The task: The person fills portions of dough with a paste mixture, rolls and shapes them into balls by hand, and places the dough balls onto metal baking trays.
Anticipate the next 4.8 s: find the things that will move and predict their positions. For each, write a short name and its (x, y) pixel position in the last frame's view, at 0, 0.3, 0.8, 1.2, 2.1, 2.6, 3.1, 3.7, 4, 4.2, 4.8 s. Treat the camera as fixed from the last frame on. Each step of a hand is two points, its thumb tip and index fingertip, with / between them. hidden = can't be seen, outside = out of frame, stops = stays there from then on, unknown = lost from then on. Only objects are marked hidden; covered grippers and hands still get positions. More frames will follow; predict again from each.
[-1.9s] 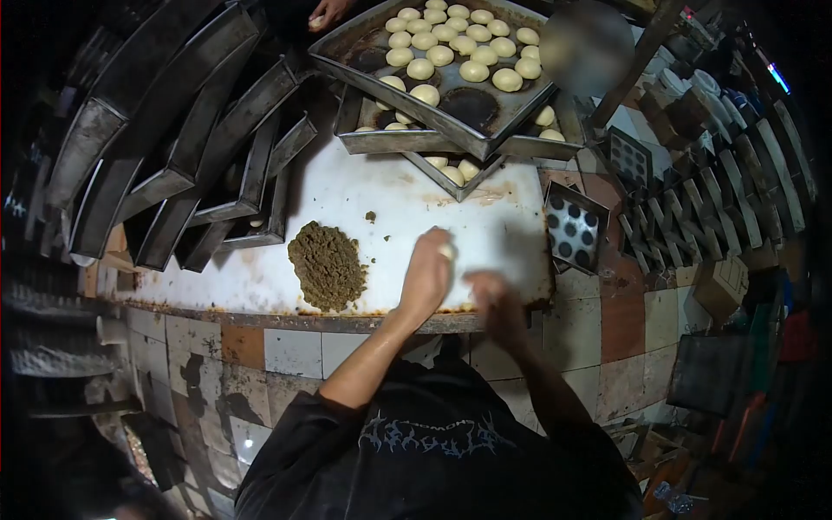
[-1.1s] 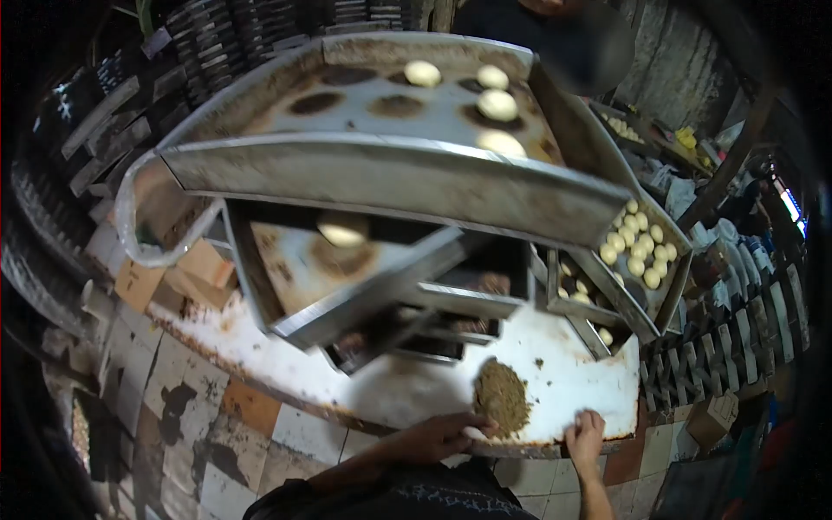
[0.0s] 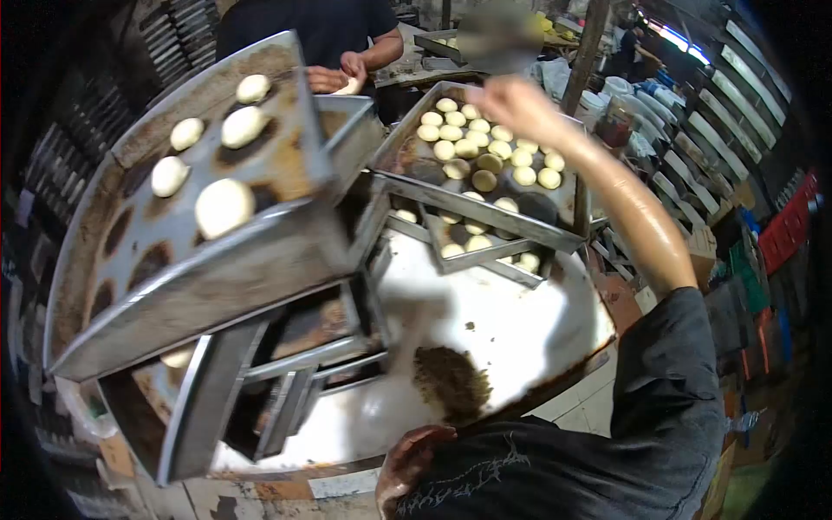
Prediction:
pale dough ball: hidden hidden (502, 387) (437, 444) (528, 356) hidden hidden (127, 203) (139, 261) stops
left hand: (432, 450)/(438, 424) (527, 405)/(522, 375) (519, 411)/(505, 393) (438, 472)/(430, 446) (555, 354)/(542, 337) (542, 354)/(525, 303) (415, 443)/(424, 419) (345, 444)/(361, 429) (381, 444)/(396, 425) (427, 448)/(436, 421) (519, 395)/(516, 377)
right hand: (473, 101)/(491, 104) (528, 180)/(531, 171) (492, 367)/(487, 359) (480, 376)/(479, 373) (571, 368)/(568, 362) (534, 356)/(532, 352) (526, 351)/(533, 352) (191, 74)/(212, 52) outside (522, 124)/(520, 120) (553, 396)/(547, 390)

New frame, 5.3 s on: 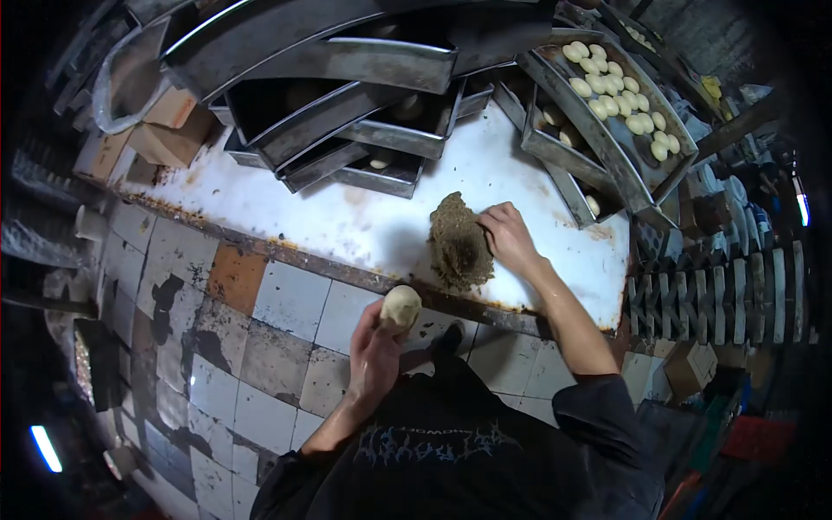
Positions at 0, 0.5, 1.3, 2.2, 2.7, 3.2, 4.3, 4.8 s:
pale dough ball: (400, 307) (494, 271) (566, 266) outside hidden outside stops
pale dough ball: hidden hidden hidden hidden hidden hidden (511, 334) (421, 333)
left hand: (390, 315)/(399, 299) (489, 290)/(492, 256) (581, 269)/(580, 248) (419, 275)/(447, 247) (256, 170)/(313, 155) (345, 261)/(381, 245) (501, 341)/(508, 312) (417, 312)/(430, 300)
right hand: (491, 228)/(480, 216) (532, 291)/(535, 251) (588, 299)/(592, 286) (552, 280)/(559, 273) unknown

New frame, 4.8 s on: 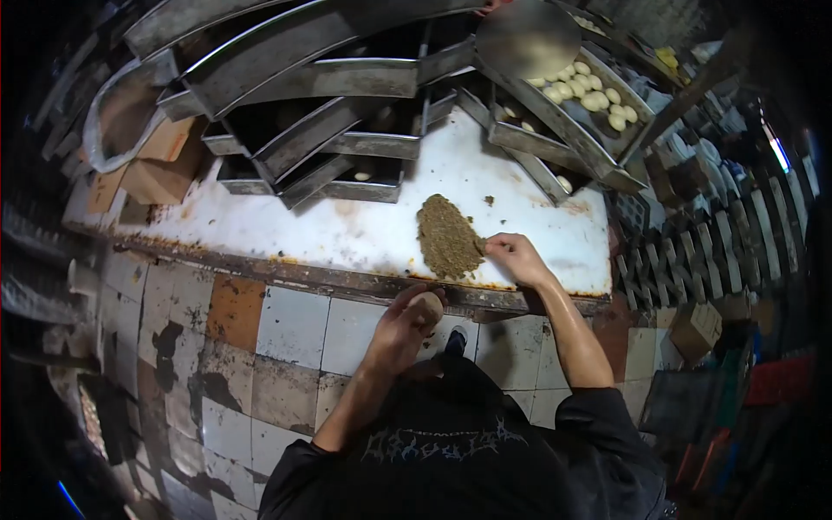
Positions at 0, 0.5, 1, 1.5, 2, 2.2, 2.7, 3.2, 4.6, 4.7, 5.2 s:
pale dough ball: (425, 309) (523, 226) (563, 260) hidden hidden hidden hidden (537, 240) stops
pale dough ball: hidden hidden hidden hidden hidden hidden hidden (558, 72) (411, 263) (425, 260) (482, 220)
left hand: (419, 295)/(429, 284) (548, 230)/(545, 207) (588, 256)/(568, 225) (572, 247)/(574, 224) (495, 240)/(490, 221) (478, 228)/(483, 205) (404, 245)/(413, 231) (470, 249)/(476, 239) (406, 266)/(416, 246) (418, 262)/(431, 244) (496, 232)/(494, 214)
right hand: (489, 242)/(486, 239) (539, 270)/(549, 233) (599, 237)/(596, 231) (594, 256)/(590, 251) (574, 237)/(579, 238) (544, 240)/(546, 244) (538, 213)/(543, 214) (544, 74)/(556, 71) (492, 250)/(490, 252) (498, 238)/(492, 243) (523, 256)/(526, 234)

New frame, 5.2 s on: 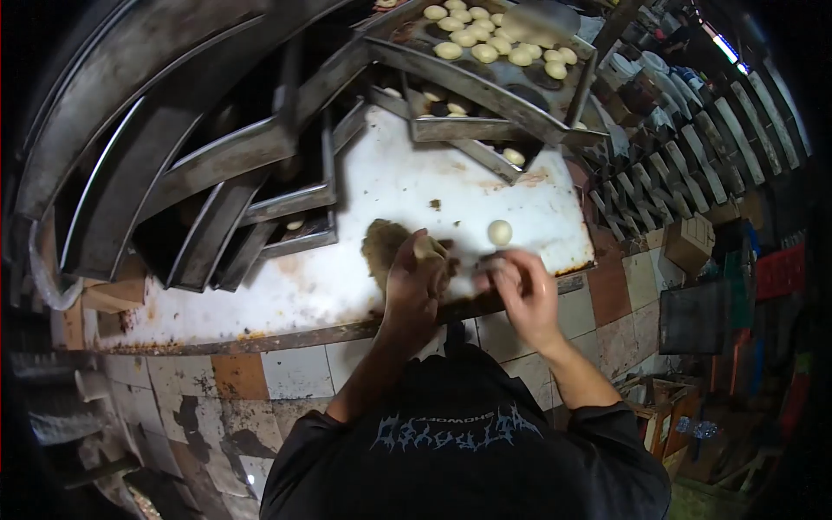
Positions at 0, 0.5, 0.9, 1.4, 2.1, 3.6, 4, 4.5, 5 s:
pale dough ball: (499, 233) (499, 233) (455, 217) hidden hidden hidden hidden hidden hidden
pale dough ball: hidden hidden hidden hidden hidden hidden (548, 63) (642, 235) (570, 357)
left hand: (446, 261)/(439, 235) (553, 238)/(556, 212) (506, 240)/(509, 223) unknown
right hand: (482, 283)/(478, 258) (587, 245)/(577, 238) (567, 244)/(567, 239) (581, 273)/(574, 264) unknown

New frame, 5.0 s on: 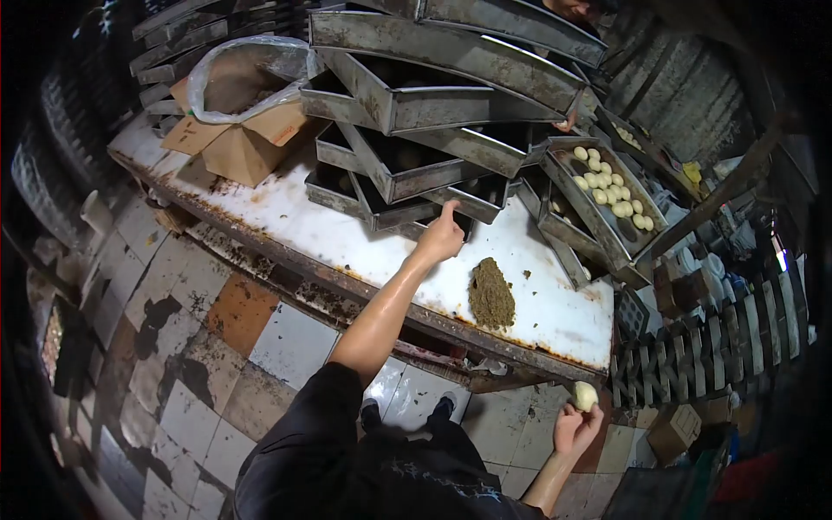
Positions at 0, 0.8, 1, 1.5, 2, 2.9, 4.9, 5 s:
pale dough ball: (585, 395) (618, 354) (614, 339) (561, 312) (499, 327) (565, 325) (502, 22) (502, 22)
left hand: (456, 228)/(453, 201) (492, 119)/(465, 101) (551, 92)/(541, 83) (559, 266)/(556, 269) (511, 315)/(508, 292) (577, 321)/(579, 297) (395, 70)/(395, 64) (390, 101)/(377, 90)
right hand: (599, 405)/(596, 396) (637, 355)/(636, 344) (637, 339)/(632, 329) (580, 327)/(581, 320) (511, 258)/(511, 254) (587, 318)/(590, 302) outside (641, 46)/(648, 56)

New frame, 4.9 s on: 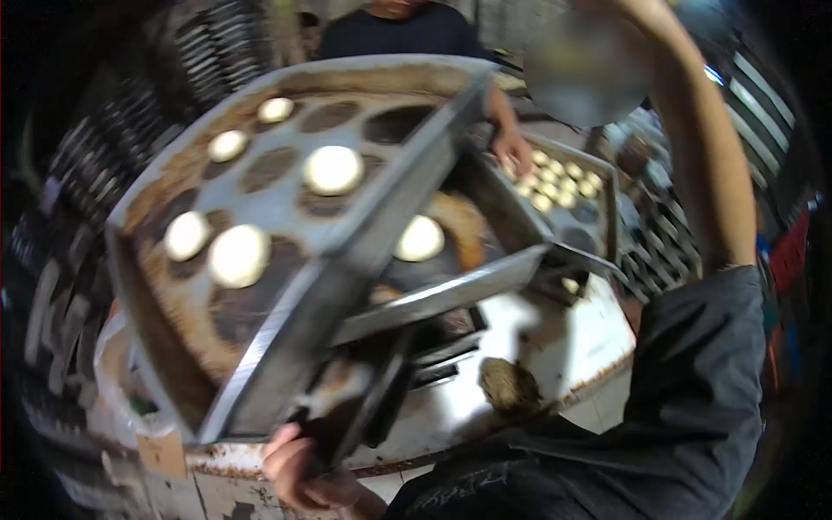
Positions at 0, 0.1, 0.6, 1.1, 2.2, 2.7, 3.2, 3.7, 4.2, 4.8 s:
pale dough ball: hidden hidden (561, 200) (572, 429) (596, 357) (600, 338) (594, 363) (587, 386) (209, 62) (255, 163)
left hand: (309, 469)/(296, 452) (337, 481)/(308, 470) (561, 411)/(549, 402) (580, 436)/(561, 417) (582, 351)/(572, 341) (587, 336)/(579, 327) (596, 374)/(584, 334) (349, 462)/(332, 424) (339, 460)/(342, 443) (328, 444)/(331, 440)
right hand: outside (553, 46)/(558, 48) (552, 197)/(561, 195) (531, 387)/(528, 390) (614, 387)/(604, 360) (610, 362)/(605, 352) (587, 369)/(585, 361) (580, 380)/(580, 377) (195, 64)/(213, 40) (351, 201)/(289, 169)

